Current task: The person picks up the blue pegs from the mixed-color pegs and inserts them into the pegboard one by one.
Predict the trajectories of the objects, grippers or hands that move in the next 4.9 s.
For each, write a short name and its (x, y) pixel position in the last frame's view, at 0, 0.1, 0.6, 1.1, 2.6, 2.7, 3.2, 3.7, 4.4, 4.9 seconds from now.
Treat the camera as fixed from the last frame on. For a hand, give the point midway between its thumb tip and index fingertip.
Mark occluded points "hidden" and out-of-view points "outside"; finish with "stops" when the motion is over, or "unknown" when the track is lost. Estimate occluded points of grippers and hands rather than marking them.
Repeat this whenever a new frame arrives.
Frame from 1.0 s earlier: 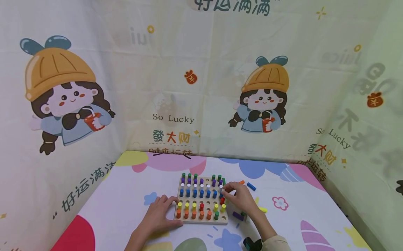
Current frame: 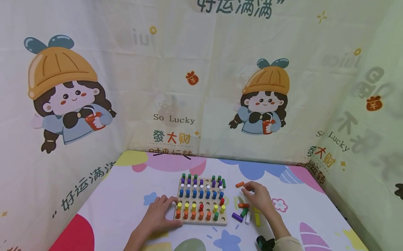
blue wooden peg: (249, 188) (251, 188) (251, 188) (251, 187) (246, 188) (246, 187) (237, 187) (230, 189) (223, 187) (213, 188)
right hand: (244, 192) (246, 191) (253, 191) (254, 192) (250, 193) (248, 192) (239, 192) (233, 194) (225, 192) (215, 193)

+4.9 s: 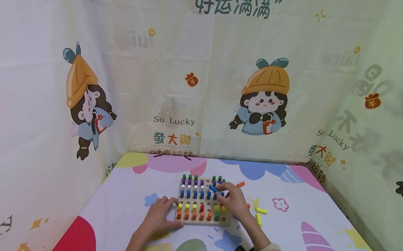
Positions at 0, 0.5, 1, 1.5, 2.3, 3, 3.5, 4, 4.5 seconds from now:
blue wooden peg: (213, 189) (206, 191) (199, 195) (194, 197) (186, 198) (184, 202) stops
right hand: (216, 194) (207, 196) (200, 199) (195, 201) (188, 203) (185, 203) (182, 203) (180, 201) (180, 199)

